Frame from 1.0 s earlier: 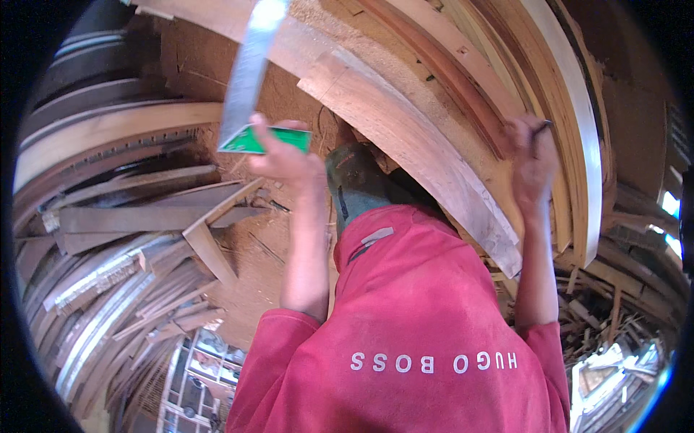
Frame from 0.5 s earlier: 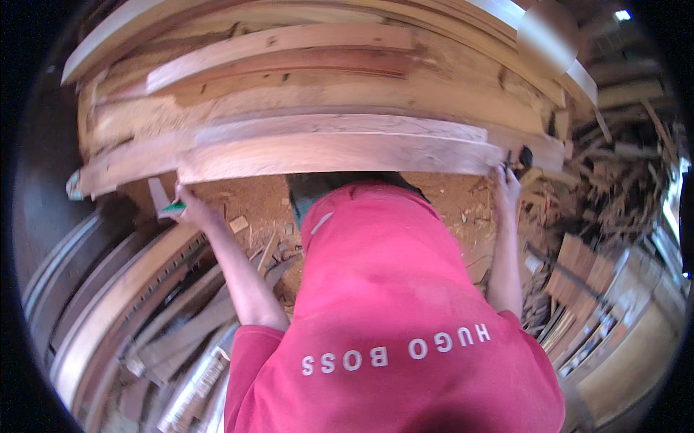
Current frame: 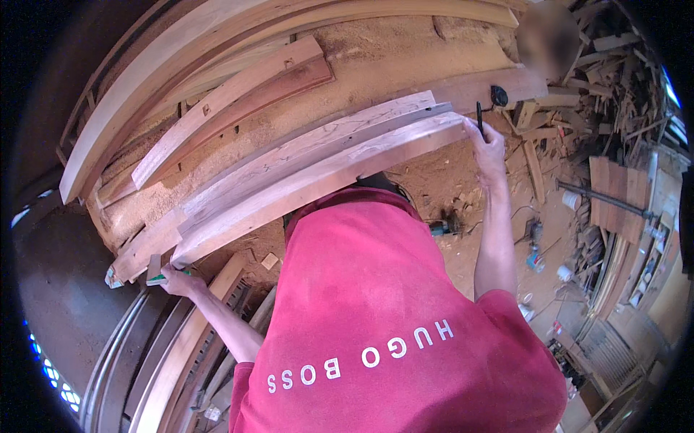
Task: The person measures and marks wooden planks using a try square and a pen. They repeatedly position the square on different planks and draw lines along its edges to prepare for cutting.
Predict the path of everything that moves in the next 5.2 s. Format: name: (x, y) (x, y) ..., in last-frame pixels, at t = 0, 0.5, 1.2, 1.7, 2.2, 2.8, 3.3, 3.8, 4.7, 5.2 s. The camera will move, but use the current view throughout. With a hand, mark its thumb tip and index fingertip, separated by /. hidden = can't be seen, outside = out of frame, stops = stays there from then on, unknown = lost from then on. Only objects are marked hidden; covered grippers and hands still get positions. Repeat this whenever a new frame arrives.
try square with green handle: (154, 275) (163, 220) (375, 128) (389, 125) (402, 121) (399, 121) (417, 115) stops
black pen: (479, 119) (451, 98) (477, 144) (460, 165) (470, 126) (489, 104) (497, 134) (463, 135) (457, 135) (469, 155)
pale wooden plank with notched end: (320, 176) (310, 157) (348, 161) stops
left hand: (163, 266)/(162, 262) (169, 219)/(170, 229) (361, 131)/(348, 98) (383, 135)/(372, 104) (395, 129)/(388, 99) (390, 128)/(384, 100) (409, 123)/(403, 96) stops
right hand: (464, 123)/(463, 117) (433, 107)/(446, 112) (460, 135)/(461, 135) (438, 152)/(433, 154) (445, 114)/(441, 109) (460, 92)/(465, 94) (520, 127)/(491, 113) (443, 126)/(448, 120) (436, 129)/(441, 119) (446, 149)/(450, 142)

